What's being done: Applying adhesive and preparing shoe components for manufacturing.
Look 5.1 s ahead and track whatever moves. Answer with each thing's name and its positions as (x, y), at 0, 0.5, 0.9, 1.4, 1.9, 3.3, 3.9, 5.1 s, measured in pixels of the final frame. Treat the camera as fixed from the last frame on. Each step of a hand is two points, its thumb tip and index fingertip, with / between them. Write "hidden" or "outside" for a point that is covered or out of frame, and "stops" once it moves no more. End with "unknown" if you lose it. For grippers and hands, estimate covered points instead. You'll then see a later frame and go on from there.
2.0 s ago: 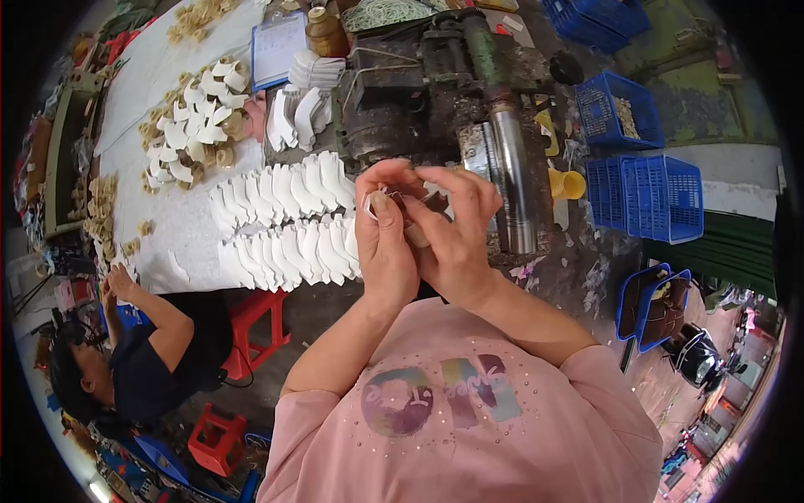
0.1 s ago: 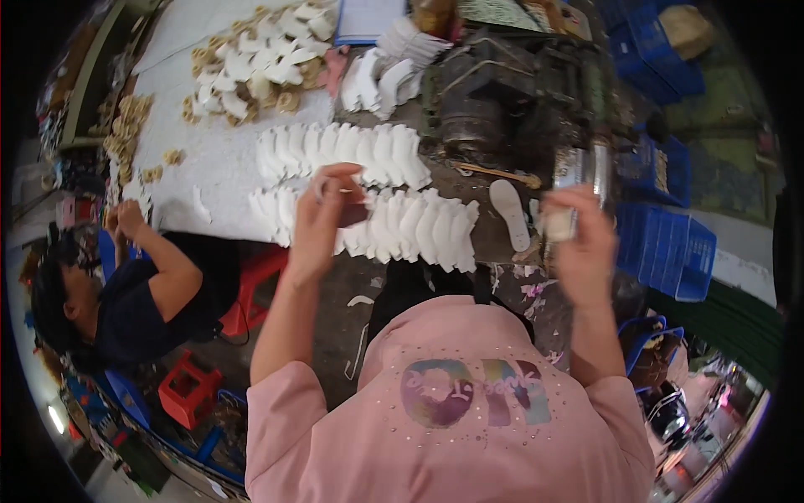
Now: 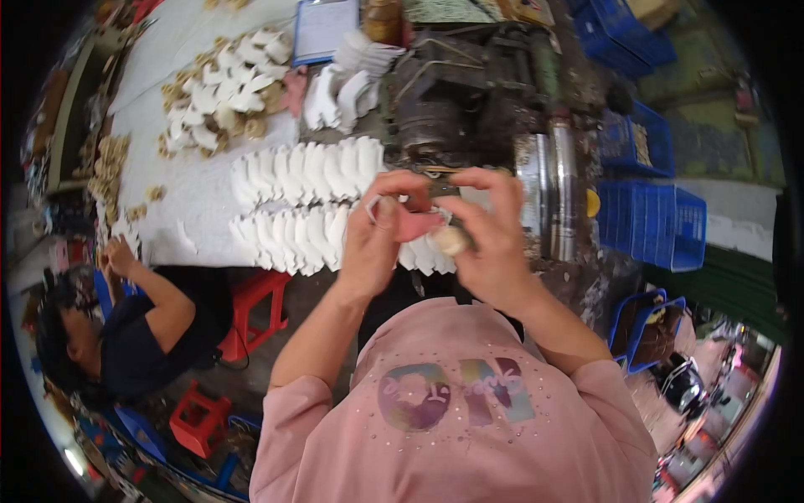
thin stack of white and pink shoe pieces: (387, 214) (478, 188) (507, 208) (335, 163) (372, 165) (456, 194) hidden (497, 201)
curved pink and white shoe piece: (421, 224) (498, 193) (565, 211) (376, 144) (370, 155) hidden hidden hidden
curved pink and white shoe piece: hidden hidden hidden hidden hidden (515, 206) (335, 164) hidden
left hand: (386, 198)/(420, 183) (498, 179)/(494, 167) (517, 211)/(516, 193) (349, 152)/(342, 150) (384, 160)/(380, 154) (481, 191)/(475, 190) (352, 185)/(345, 182) (497, 203)/(493, 193)
right hand: (445, 229)/(443, 204) (510, 222)/(514, 216) (575, 205)/(574, 203) (589, 192)/(590, 180) (594, 195)/(595, 182) (586, 188)/(587, 175) (596, 192)/(597, 178) (590, 204)/(590, 203)

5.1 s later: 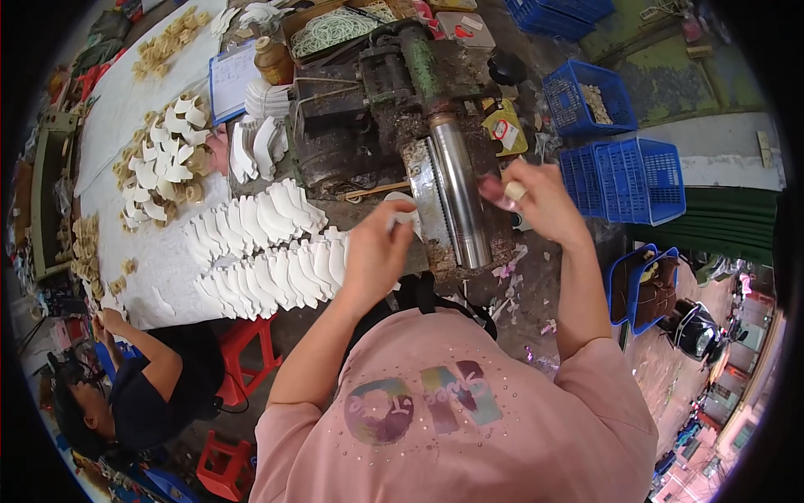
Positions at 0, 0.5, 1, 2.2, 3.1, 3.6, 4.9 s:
thin stack of white and pink shoe pieces: (403, 219) (288, 216) hidden (382, 218) (368, 216) hidden (413, 213)
curved pink and white shoe piece: (495, 191) (324, 200) (249, 216) hidden hidden hidden hidden
curved pink and white shoe piece: hidden hidden hidden hidden (423, 218) (238, 218) hidden
left hand: (402, 221)/(399, 211) (303, 213)/(297, 212) (268, 238)/(261, 237) (388, 206)/(415, 184) (385, 214)/(378, 212) (253, 234)/(246, 235) (430, 213)/(423, 199)
right hand: (514, 193)/(513, 191) (513, 181)/(508, 170) (511, 174)/(508, 166) (400, 230)/(402, 214) (512, 173)/(508, 160) (517, 175)/(512, 163) (496, 192)/(490, 191)

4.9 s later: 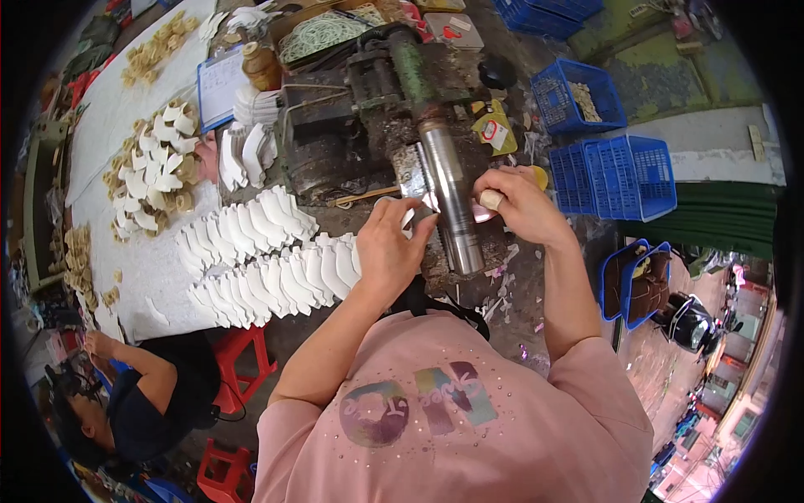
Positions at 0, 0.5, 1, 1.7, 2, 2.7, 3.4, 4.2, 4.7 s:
thin stack of white and pink shoe pieces: (407, 218) (207, 236) hidden hidden hidden hidden hidden hidden hidden
loose pink shoe pieces: (207, 158) (207, 158) (207, 158) (207, 158) (207, 158) (207, 158) (206, 159) (214, 144) (221, 149)
curved pink and white shoe piece: (481, 211) (220, 221) (213, 226) hidden hidden hidden hidden hidden hidden
curved pink and white shoe piece: hidden hidden hidden (494, 181) (439, 213) (206, 239) hidden hidden hidden
left hand: (424, 218)/(417, 204) (215, 225)/(211, 227) (231, 236)/(226, 242) (384, 230)/(384, 203) (416, 220)/(408, 203) (229, 257)/(225, 248) (210, 168)/(199, 178) (223, 168)/(218, 169) (240, 156)/(235, 161)
right hand: (489, 196)/(484, 194) (516, 166)/(514, 155) (497, 170)/(497, 156) (520, 185)/(507, 179) (488, 195)/(480, 184) (504, 171)/(504, 155) (522, 203)/(521, 193) (534, 207)/(536, 198) (533, 209)/(535, 200)

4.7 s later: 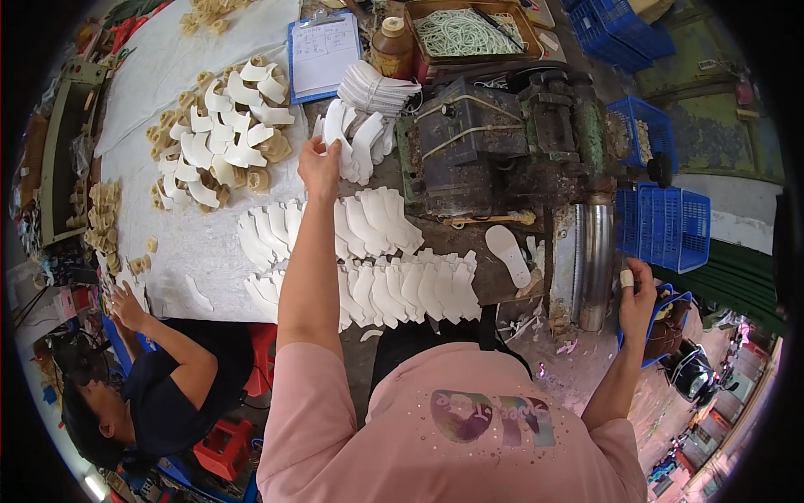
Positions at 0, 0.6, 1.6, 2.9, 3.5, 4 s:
thick stack of white and pink shoe pieces: (335, 128) (337, 123) (391, 161) (550, 409) (601, 397) (594, 336)
curved pink and white shoe piece: hidden hidden hidden (502, 308) (535, 304) (610, 250)
left hand: (333, 141)/(322, 143) (349, 138)/(344, 145) (382, 188)/(351, 142) (508, 335)/(501, 282) (548, 338)/(534, 283) (530, 317)/(546, 276)
right hand: (627, 271)/(628, 261) (625, 269)/(626, 259) (602, 274)/(625, 240) (512, 341)/(512, 328) (541, 315)/(552, 312) (624, 253)/(624, 250)

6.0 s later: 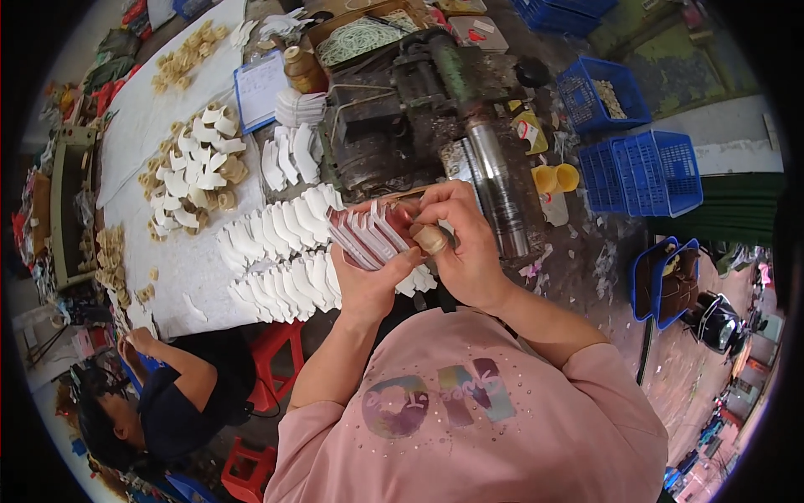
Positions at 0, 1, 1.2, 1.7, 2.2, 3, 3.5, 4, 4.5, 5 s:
thick stack of white and pink shoe pieces: (371, 234) (447, 226) (306, 228) (253, 270) (344, 239) (410, 221) (423, 230) (233, 265) (226, 251) (366, 238)
curved pink and white shoe piece: (401, 218) (477, 206) (330, 204) (240, 247) hidden hidden hidden hidden hidden hidden
curved pink and white shoe piece: hidden hidden hidden hidden (372, 230) (533, 168) (461, 213) (227, 244) hidden hidden
left hand: (417, 251)/(388, 201) (452, 259)/(443, 211) (320, 250)/(296, 213) (251, 291)/(248, 273) (385, 264)/(366, 200) (432, 238)/(419, 197) (429, 259)/(416, 211) (228, 279)/(221, 252) (246, 266)/(238, 250) (417, 254)/(385, 199)
right hand: (417, 232)/(420, 226) (539, 168)/(535, 159) (553, 163)/(548, 151) (560, 158)/(556, 146) (388, 243)/(382, 230) (551, 170)/(552, 162) (544, 166)/(538, 148) (573, 161)/(570, 138) (539, 164)/(531, 147) (409, 237)/(409, 226)

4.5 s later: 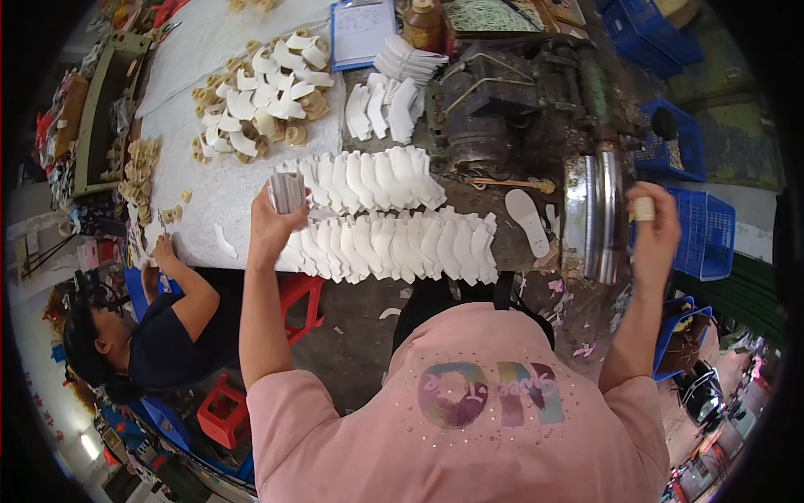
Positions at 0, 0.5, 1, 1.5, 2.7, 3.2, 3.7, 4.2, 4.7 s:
thick stack of white and pink shoe pieces: (288, 192) (493, 226) (519, 225) (483, 183) (540, 267) (469, 262) (452, 249) (520, 255) (500, 231)
curved pink and white shoe piece: hidden (513, 218) (536, 216) (629, 200) (544, 216) (487, 261) (479, 258) hidden hidden
curved pink and white shoe piece: hidden hidden hidden hidden hidden hidden hidden (548, 256) (610, 236)
left hand: (307, 214)/(301, 194) (538, 257)/(516, 191) (557, 249)/(537, 187) (515, 195)/(496, 167) (536, 286)/(554, 240) (475, 285)/(476, 259) (455, 276)/(445, 237) (551, 289)/(531, 215) (532, 234)/(502, 197)
right hand: (639, 202)/(637, 185) (528, 236)/(534, 226) (553, 235)/(554, 220) (643, 222)/(646, 217) (621, 208)/(626, 189) (623, 212)/(627, 193) (628, 212)/(634, 195) (558, 268)/(565, 252) (620, 251)/(627, 247)

